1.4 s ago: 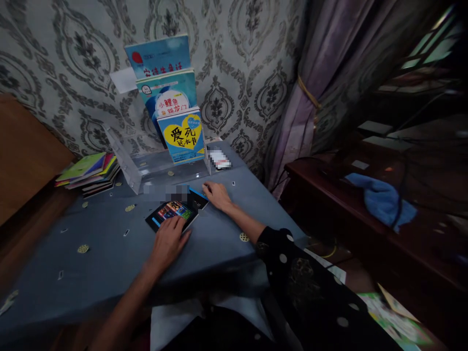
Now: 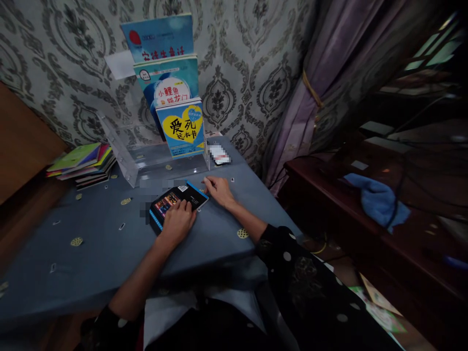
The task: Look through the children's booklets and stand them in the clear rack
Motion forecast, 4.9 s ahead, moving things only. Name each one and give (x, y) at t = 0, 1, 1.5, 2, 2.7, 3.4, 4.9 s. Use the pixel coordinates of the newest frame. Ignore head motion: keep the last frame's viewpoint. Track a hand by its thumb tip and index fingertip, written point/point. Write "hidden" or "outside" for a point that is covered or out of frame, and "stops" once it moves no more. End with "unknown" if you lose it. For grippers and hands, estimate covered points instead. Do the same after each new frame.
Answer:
left hand: (195, 210)/(191, 207) (161, 208)/(166, 202) (152, 209)/(157, 204) (154, 208)/(160, 204) (154, 209)/(160, 203) (152, 209)/(158, 204) (163, 202)/(168, 195)
right hand: (204, 178)/(200, 187) (198, 190)/(197, 194) (195, 196)/(193, 196) (196, 195)/(194, 197) (190, 204)/(190, 204) (189, 207)/(188, 207) (193, 201)/(190, 202)

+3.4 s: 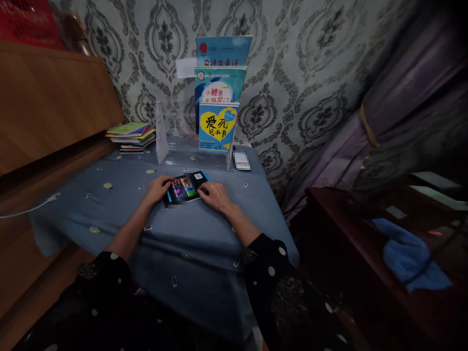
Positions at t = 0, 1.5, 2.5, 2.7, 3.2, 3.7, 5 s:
blue and black Earth book: (186, 188) (190, 194) (195, 196) (195, 195) (191, 194) (188, 198) (194, 191)
left hand: (169, 182)/(175, 181) (179, 181)/(185, 178) (203, 180)/(212, 179) (203, 179)/(212, 179) (201, 187)/(212, 189) (200, 209)/(209, 201) (210, 182)/(217, 178)
right hand: (199, 191)/(198, 192) (204, 188)/(202, 188) (208, 182)/(207, 185) (208, 180)/(207, 185) (212, 178)/(210, 187) (208, 184)/(206, 185) (216, 180)/(212, 175)

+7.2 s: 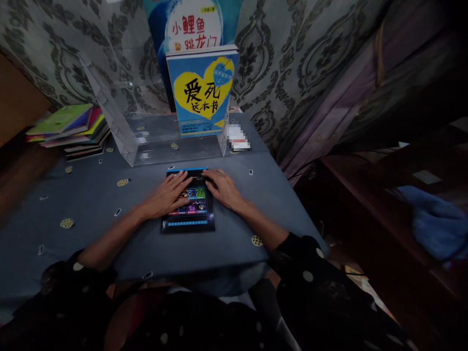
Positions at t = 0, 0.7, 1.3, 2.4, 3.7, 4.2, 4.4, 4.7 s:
blue and black Earth book: (188, 199) (190, 199) (190, 214) (195, 231) (188, 180) (192, 112) (198, 114) (203, 123)
left hand: (190, 199)/(193, 178) (200, 257)/(212, 222) (205, 279)/(216, 240) (171, 253)/(182, 232) (177, 189)/(180, 181) (173, 121)/(173, 110) (178, 121)/(179, 107) (182, 129)/(184, 122)
right hand: (206, 182)/(198, 175) (206, 183)/(200, 178) (203, 201)/(195, 189) (225, 250)/(208, 231) (216, 179)/(210, 182) (221, 116)/(214, 119) (221, 117)/(215, 122) (223, 123)/(219, 121)

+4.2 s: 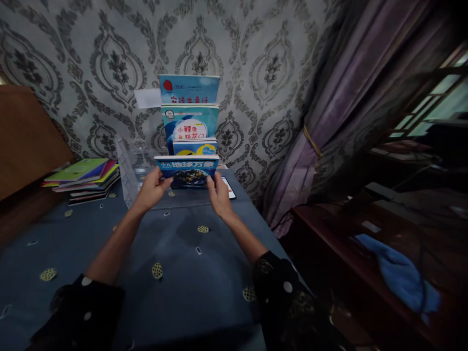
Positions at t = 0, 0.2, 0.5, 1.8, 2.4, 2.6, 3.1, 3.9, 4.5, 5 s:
blue and black Earth book: (188, 174) (193, 174) (196, 179) (197, 180) (197, 180) stops
left hand: (174, 178)/(175, 171) (178, 178)/(179, 168) (180, 183)/(181, 177) (179, 190)/(175, 174) (179, 187)/(175, 174) (179, 186)/(175, 174) (179, 186)/(175, 175) (179, 187)/(176, 177) (172, 193)/(169, 180) (91, 179)/(86, 173)
right hand: (208, 178)/(204, 178) (209, 177)/(205, 179) (211, 180)/(208, 178) (215, 180)/(210, 173) (214, 179)/(210, 174) (215, 179)/(210, 176) (216, 180)/(212, 179) (217, 185)/(213, 182) (208, 208)/(203, 206) (196, 222)/(189, 224)

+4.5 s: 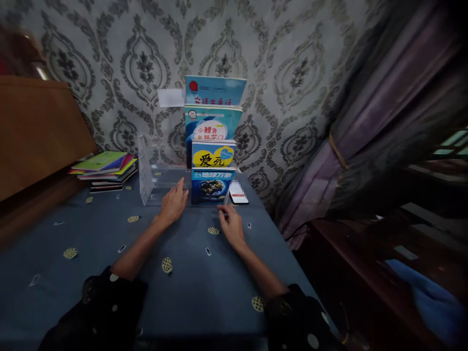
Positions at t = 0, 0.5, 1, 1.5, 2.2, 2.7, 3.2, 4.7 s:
lime green booklet: (99, 161) (99, 161) (101, 160) (102, 164) (96, 172) (107, 228) (112, 238) (178, 263)
left hand: (185, 191)/(183, 179) (110, 171)/(107, 165) (104, 167)/(102, 170) (95, 172)/(98, 172) (87, 187)/(95, 178) (110, 208)/(110, 200) (121, 212)/(122, 205) (183, 301)/(189, 257)
right hand: (220, 210)/(214, 208) (207, 223)/(199, 223) (206, 221)/(199, 223) (206, 221)/(199, 223) (207, 222)/(200, 223) (206, 223)/(199, 223) (206, 224)/(199, 224) (199, 225)/(192, 222)

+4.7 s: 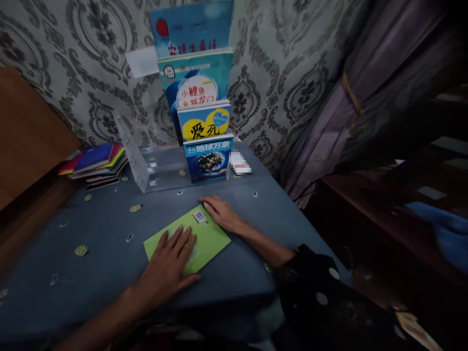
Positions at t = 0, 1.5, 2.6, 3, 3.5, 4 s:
lime green booklet: (187, 244) (194, 214) stops
left hand: (199, 276)/(198, 236) (217, 232)/(219, 211) (216, 204)/(223, 197) (213, 206)/(226, 202) (214, 223)/(233, 224) (213, 225)/(232, 219)
right hand: (204, 204)/(195, 202) (220, 187)/(218, 195) (224, 183)/(218, 186) (222, 185)/(218, 192) stops

